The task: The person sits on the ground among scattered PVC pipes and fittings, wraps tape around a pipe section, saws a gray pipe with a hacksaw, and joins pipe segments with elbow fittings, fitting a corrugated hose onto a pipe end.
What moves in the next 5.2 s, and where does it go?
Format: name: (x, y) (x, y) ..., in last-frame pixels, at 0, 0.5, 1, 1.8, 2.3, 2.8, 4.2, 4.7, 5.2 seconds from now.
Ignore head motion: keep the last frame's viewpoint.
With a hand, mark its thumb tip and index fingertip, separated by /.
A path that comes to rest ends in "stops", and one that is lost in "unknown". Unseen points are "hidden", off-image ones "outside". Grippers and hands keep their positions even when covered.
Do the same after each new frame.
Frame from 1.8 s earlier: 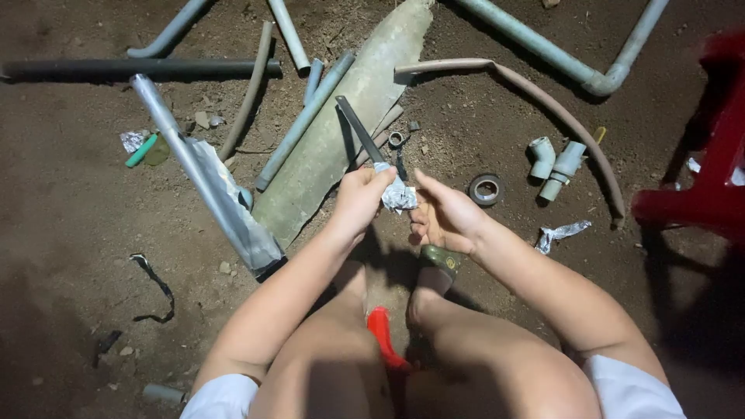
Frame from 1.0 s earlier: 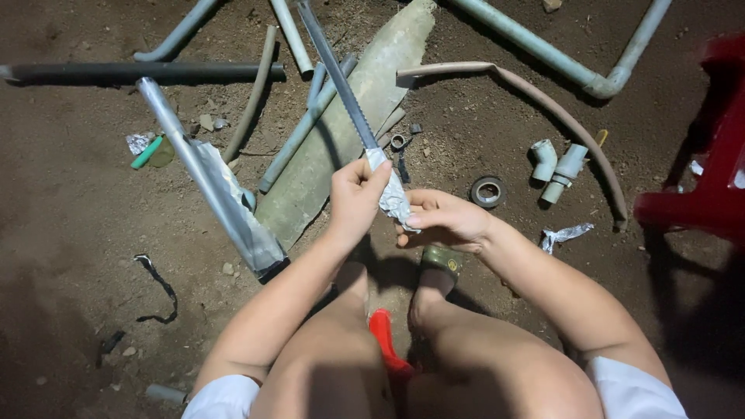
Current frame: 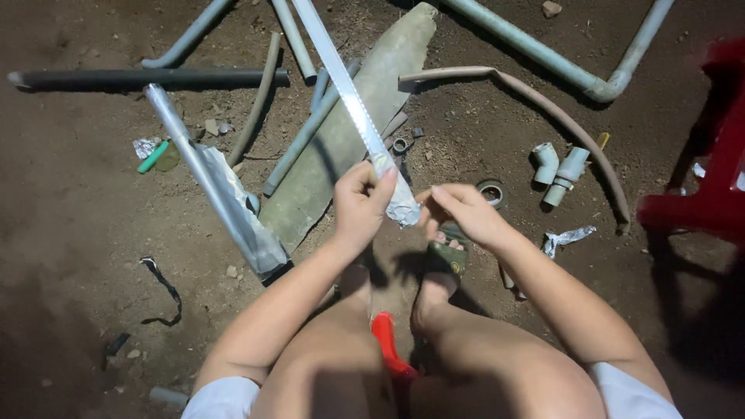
hacksaw blade with foil-wrapped handle: (353, 105) (436, 107) (449, 92) (446, 103) (440, 101) (413, 86) (437, 72) (426, 105) (441, 147)
medium-length straight blue-gray PVC pipe: (311, 127) (311, 127) (311, 127) (306, 112) (323, 120) (343, 113) (351, 99) (359, 132) (356, 138)
left hand: (396, 173)/(380, 200) (427, 198)/(420, 197) (344, 156)/(348, 157) (296, 140)/(282, 131) (318, 148)/(308, 132) (340, 152)/(324, 129) (348, 132)/(335, 116) (348, 159)/(344, 143) (346, 163)/(343, 148)
right hand: (437, 187)/(420, 203) (426, 195)/(418, 210) (450, 176)/(450, 191) (461, 167)/(465, 193) (460, 166)/(466, 189) (434, 138)/(437, 157) (457, 138)/(453, 158) (460, 157)/(452, 177) (478, 188)/(474, 212)

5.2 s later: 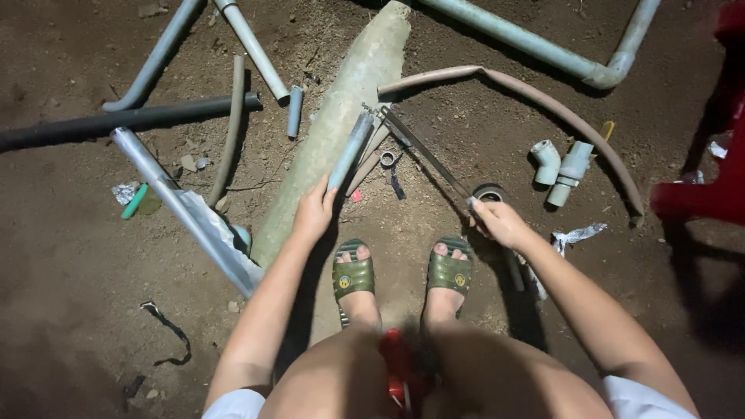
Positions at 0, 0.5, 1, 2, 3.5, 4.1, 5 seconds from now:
hacksaw blade with foil-wrapped handle: (433, 161) (422, 163) (424, 167) (391, 154) (342, 74) (346, 81) (333, 72)
medium-length straight blue-gray PVC pipe: (334, 183) (330, 186) (317, 185) (299, 192) (313, 153) (316, 151) (314, 145)
left hand: (334, 192)/(329, 175) (330, 193)/(324, 178) (314, 194)/(309, 183) (298, 200)/(292, 189) (330, 147)/(314, 122) (336, 140)/(323, 113) (335, 133)/(318, 108)
right hand: (477, 201)/(475, 226) (465, 195)/(466, 221) (467, 195)/(468, 228) (434, 183)/(436, 214) (388, 113)/(395, 137) (375, 106)/(387, 127) (367, 100)/(383, 120)

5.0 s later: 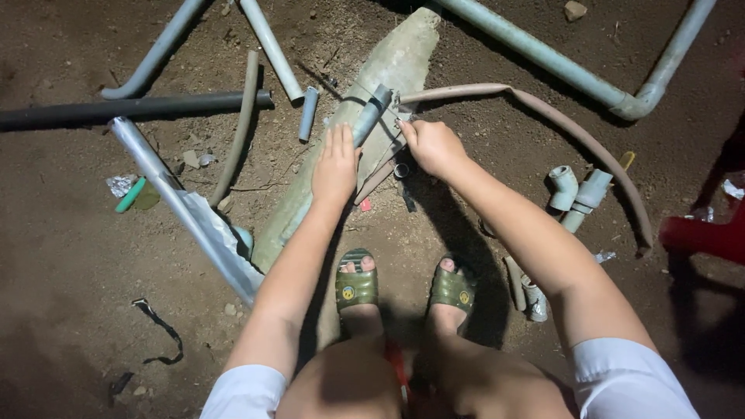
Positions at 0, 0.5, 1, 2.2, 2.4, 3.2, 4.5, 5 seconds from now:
hacksaw blade with foil-wrapped handle: (368, 91) (380, 102) (375, 96) (387, 108) (382, 92) (417, 129) (406, 138) (388, 118)
right hand: (402, 123)/(414, 143) (417, 137)/(430, 155) (410, 135)/(424, 153) (432, 148)/(441, 166) (414, 126)/(429, 144) (453, 165)/(461, 182) (451, 178)/(458, 194) (426, 151)/(437, 166)

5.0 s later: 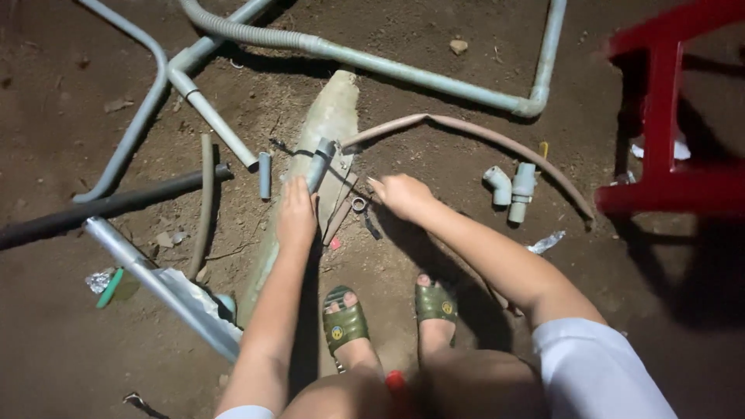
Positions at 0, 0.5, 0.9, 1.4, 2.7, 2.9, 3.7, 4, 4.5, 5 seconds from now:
hacksaw blade with foil-wrapped handle: (333, 162) (332, 158) (358, 177) (366, 177) (359, 170) (320, 152) (347, 165) (335, 162) (359, 169) (370, 176)
right hand: (372, 183)/(386, 195) (367, 186)/(383, 201) (401, 208)/(416, 221) (408, 206)/(421, 221) (395, 203)/(413, 218) (353, 172)/(372, 188) (383, 190)/(401, 203) (373, 189)/(391, 202) (403, 201)/(422, 217) (414, 206)/(432, 224)

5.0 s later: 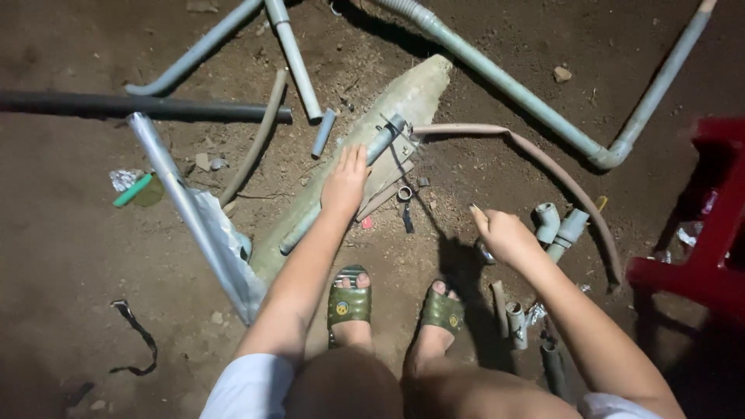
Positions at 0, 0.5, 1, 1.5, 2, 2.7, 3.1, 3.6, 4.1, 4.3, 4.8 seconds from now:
hacksaw blade with foil-wrapped handle: (436, 169) (422, 155) (405, 140) (395, 128) (396, 129) (394, 123) (427, 148) (414, 152) (391, 128) (418, 163) (394, 130)
right hand: (474, 213)/(482, 234) (457, 193)/(466, 215) (435, 178)/(443, 193) (422, 160)/(432, 174) (422, 163)/(431, 181) (420, 154)/(429, 173) (467, 188)/(480, 211) (443, 196)/(450, 209) (418, 167)/(425, 181) (447, 208)/(452, 221) (423, 171)/(430, 181)

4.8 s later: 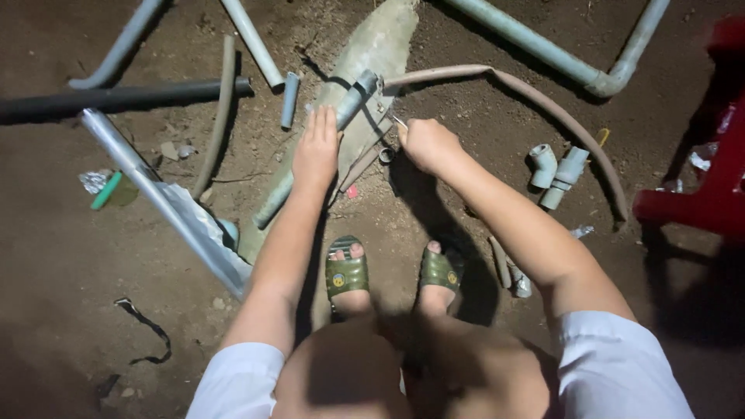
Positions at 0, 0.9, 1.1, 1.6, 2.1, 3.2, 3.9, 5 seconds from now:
hacksaw blade with foil-wrapped handle: (363, 90) (407, 129) (389, 115) (391, 124) (393, 126) (394, 122) (397, 124) (367, 109)
medium-length straight blue-gray PVC pipe: (317, 148) (315, 150) (316, 147) (311, 159) (313, 163) (322, 163) stops
right hand: (401, 131)/(411, 140) (452, 183)/(461, 196) (431, 162)/(440, 177) (433, 168)/(441, 181) (437, 174)/(447, 187) (438, 167)/(445, 178) (442, 175)/(450, 187) (411, 146)/(420, 153)

